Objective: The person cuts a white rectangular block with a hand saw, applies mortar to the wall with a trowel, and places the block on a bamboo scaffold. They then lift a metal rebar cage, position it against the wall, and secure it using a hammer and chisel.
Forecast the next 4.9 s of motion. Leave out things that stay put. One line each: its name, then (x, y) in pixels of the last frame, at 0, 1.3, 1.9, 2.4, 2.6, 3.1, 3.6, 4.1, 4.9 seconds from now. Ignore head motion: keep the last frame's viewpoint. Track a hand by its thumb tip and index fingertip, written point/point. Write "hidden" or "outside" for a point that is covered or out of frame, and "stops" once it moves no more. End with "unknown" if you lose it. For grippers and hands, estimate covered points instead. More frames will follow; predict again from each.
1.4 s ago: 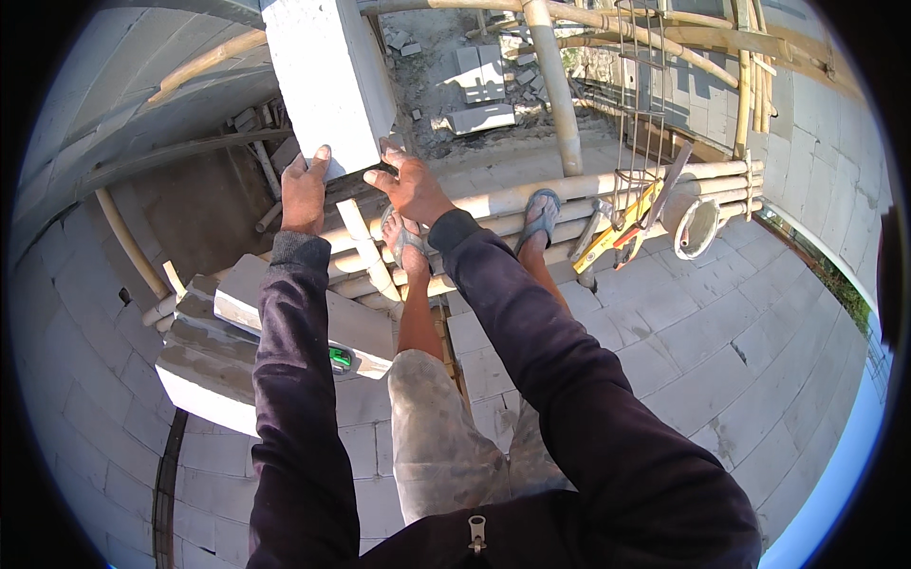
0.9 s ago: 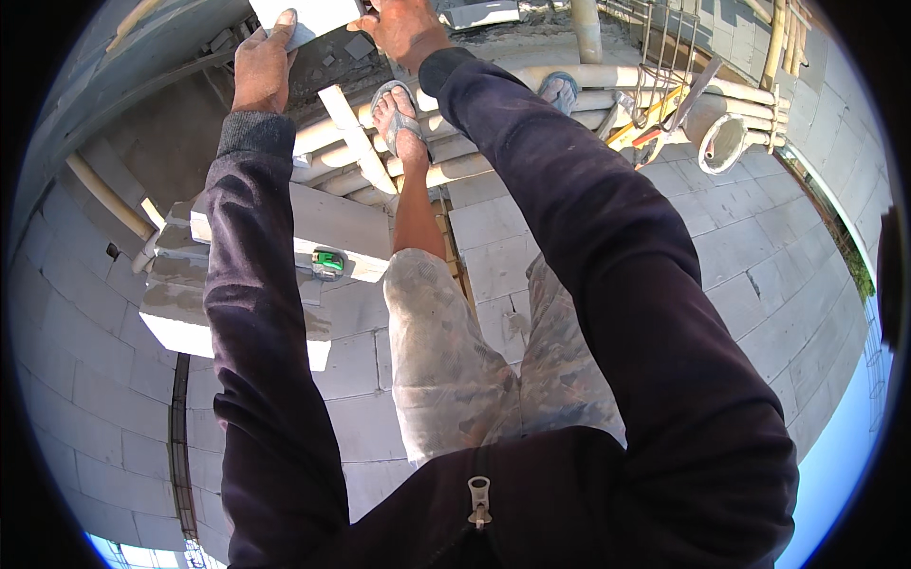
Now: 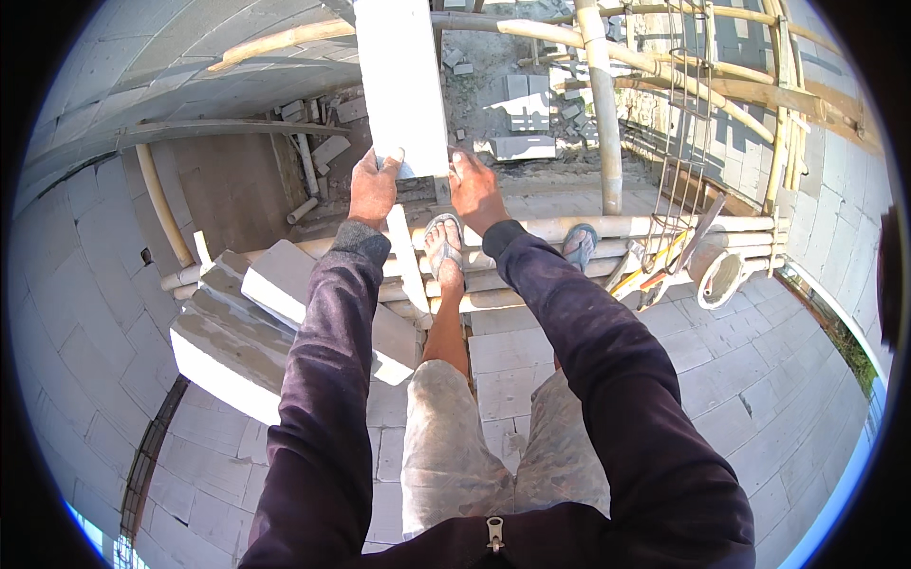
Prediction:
white rectangular block: (401, 78) outside (401, 10) (400, 29) stops
long metal rebar cage: (686, 128) (686, 128) (686, 128) (686, 128) (743, 135) (804, 153) (854, 168) (801, 134) hidden
left hand: (397, 151)/(383, 145) (447, 105)/(391, 68) (421, 91)/(389, 44) (512, 379)/(505, 353) (550, 351)/(537, 331) (643, 329)/(624, 305) (696, 306)/(660, 273) (628, 353)/(604, 307) (569, 531)/(552, 536)
right hand: (452, 174)/(451, 153) outside (571, 195)/(569, 197) (644, 290)/(650, 287) (655, 208)/(667, 202) (702, 197)/(698, 210) (730, 168)/(727, 178) (713, 20)/(699, 26) unknown

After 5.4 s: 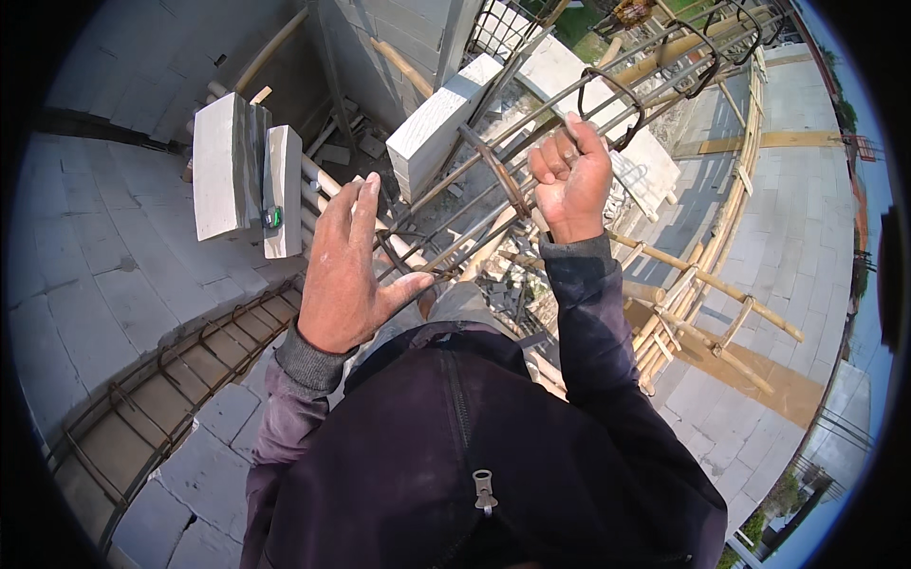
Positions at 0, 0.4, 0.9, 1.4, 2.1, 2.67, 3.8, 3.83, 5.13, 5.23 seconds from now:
long metal rebar cage: (505, 178) (505, 159) (463, 147) (502, 127) (441, 131) (377, 165) (363, 186) (364, 186) (383, 159) (395, 139)
left hand: (412, 282)/(368, 183) (443, 226)/(427, 159) (416, 204)/(401, 148) (449, 202)/(433, 151) (398, 184)/(388, 146) (352, 210)/(340, 183) (335, 218)/(325, 211) (335, 218)/(325, 210) (337, 245)/(328, 223) (338, 249)/(328, 225)
right hand: (569, 116)/(580, 142) (547, 130)/(538, 138) (489, 134)/(484, 137) (587, 86)/(571, 56) (533, 84)/(512, 71) (475, 98)/(451, 84) (447, 118)/(419, 102) (447, 118)/(419, 102) (442, 132)/(421, 116) (439, 130)/(420, 116)

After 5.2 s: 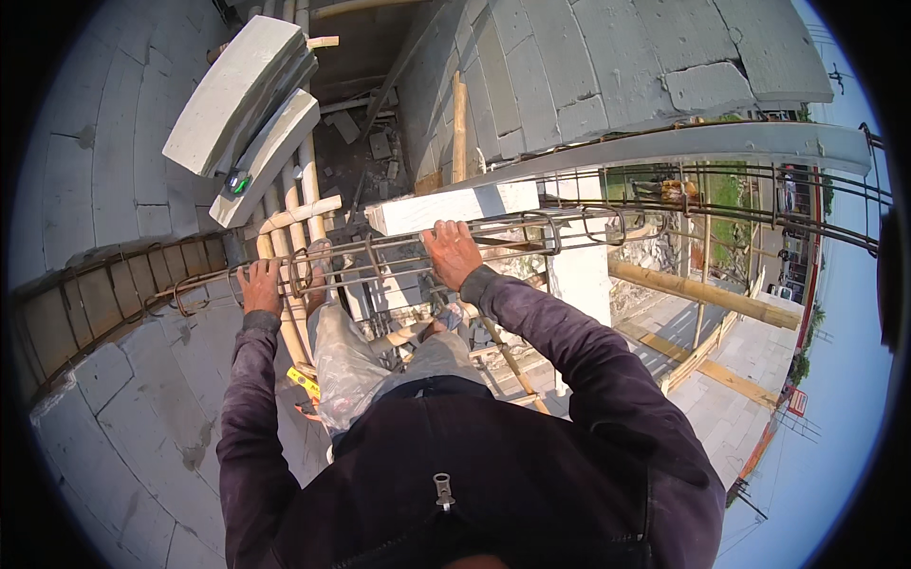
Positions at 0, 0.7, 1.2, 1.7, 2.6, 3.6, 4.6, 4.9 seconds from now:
long metal rebar cage: (391, 257) (434, 276) (431, 289) (429, 337) (378, 319) (391, 279) (399, 309) (418, 287)
flat formwork board: (550, 224) (550, 224) (550, 224) (550, 224) (559, 228) (560, 270) (558, 233) (558, 233)
left hand: (272, 291)/(278, 261) (276, 312)/(280, 279) (273, 339)/(279, 302) (279, 410)/(296, 355) (292, 387)/(284, 343) (300, 359)/(298, 317) (245, 452)/(233, 387) (225, 450)/(211, 390)
right hand: (439, 263)/(434, 238) (453, 268)/(452, 260) (465, 287)/(462, 275) (474, 338)/(475, 311) (564, 230)/(563, 237) (565, 295)/(563, 293) (456, 265)/(463, 275) (472, 258)/(482, 257)

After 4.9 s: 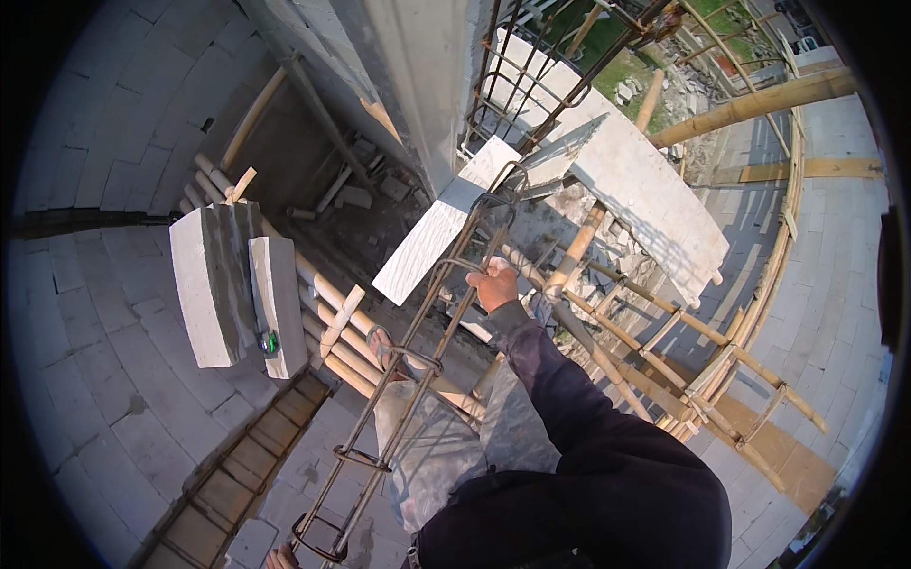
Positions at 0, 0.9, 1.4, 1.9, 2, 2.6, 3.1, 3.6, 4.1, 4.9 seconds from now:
long metal rebar cage: (413, 363) (409, 343) (399, 325) (411, 288) (415, 281) (418, 254) (382, 306) (384, 314) (376, 320) (396, 287)
left hand: outside/(289, 540) (318, 566)/(279, 543) (313, 546)/(272, 520) (310, 505)/(274, 472) (310, 491)/(275, 456) (310, 421)/(291, 391) (323, 385)/(312, 364) (335, 377)/(325, 359) (327, 390)/(317, 371) (324, 390)/(312, 370)
right hand: (469, 276)/(484, 261) (469, 264)/(479, 246) (461, 238)/(473, 222) (473, 209)/(485, 201) (477, 201)/(488, 195) (488, 180)/(501, 176) (508, 175)/(512, 177) (510, 170)/(513, 170) (495, 188)/(500, 189) (477, 202)/(490, 200)

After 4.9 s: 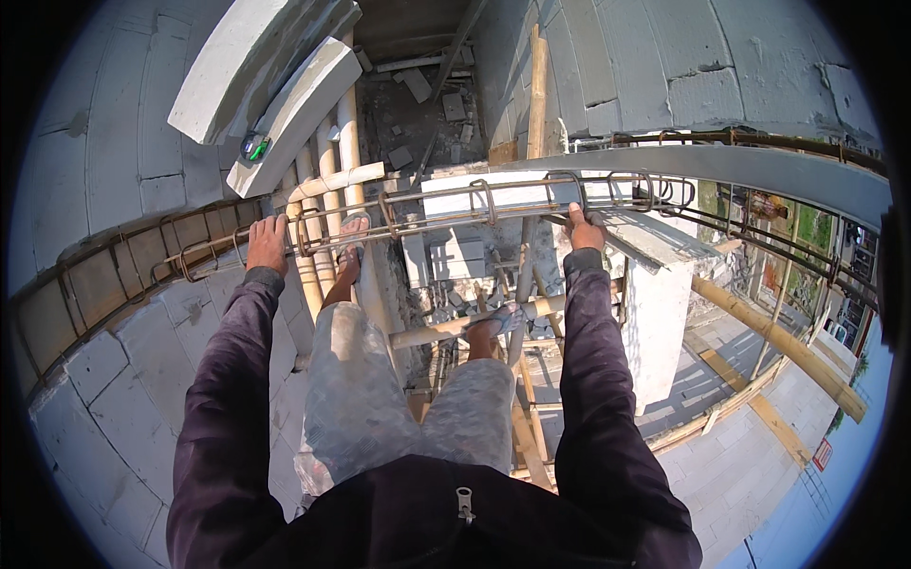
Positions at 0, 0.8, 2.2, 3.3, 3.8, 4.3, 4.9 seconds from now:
long metal rebar cage: (441, 208) (409, 206) (420, 180) (433, 166) (477, 189) (426, 206) (416, 199)
small metal hand tool: hidden hidden (376, 387) (367, 422) (268, 375) (226, 404) (110, 377)
left hand: (277, 246)/(282, 216) (290, 241)/(291, 218) (381, 394)/(370, 388) (367, 421)/(368, 424) (263, 367)/(268, 368) (231, 397)/(229, 396) (118, 373)/(111, 360)
right hand: (571, 204)/(577, 211) (408, 228)/(411, 188) (399, 225)/(378, 188) (419, 217)/(405, 172) (447, 204)/(436, 179) (356, 247)/(360, 212) (408, 360)/(420, 357)

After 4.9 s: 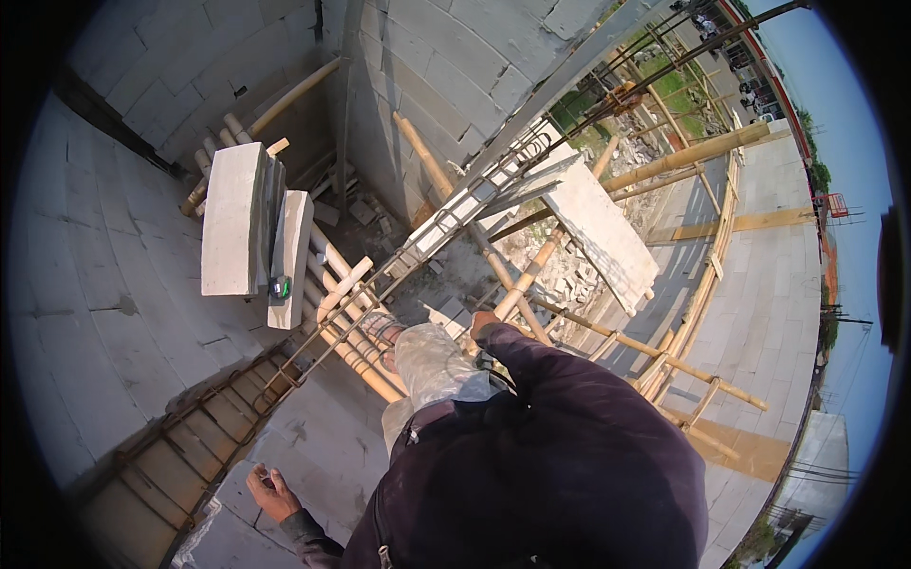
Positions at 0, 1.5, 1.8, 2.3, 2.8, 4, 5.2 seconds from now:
long metal rebar cage: (406, 259) (406, 259) (406, 259) (406, 259) (412, 275) (394, 280) (404, 294)
small metal hand tool: (266, 479) (367, 472) (358, 491) (346, 472) (331, 435) (271, 413) (274, 415)
left hand: (275, 470)/(262, 464) (363, 472)/(363, 470) (361, 477)/(361, 475) (349, 468)/(350, 467) (329, 430)/(331, 430) (275, 413)/(275, 410) (275, 412)/(282, 407)
right hand: (475, 330)/(480, 328) (405, 264)/(409, 261) (426, 291)/(428, 288) (446, 319)/(448, 318) (361, 311)/(365, 306) (259, 401)/(259, 400) (266, 408)/(267, 404)

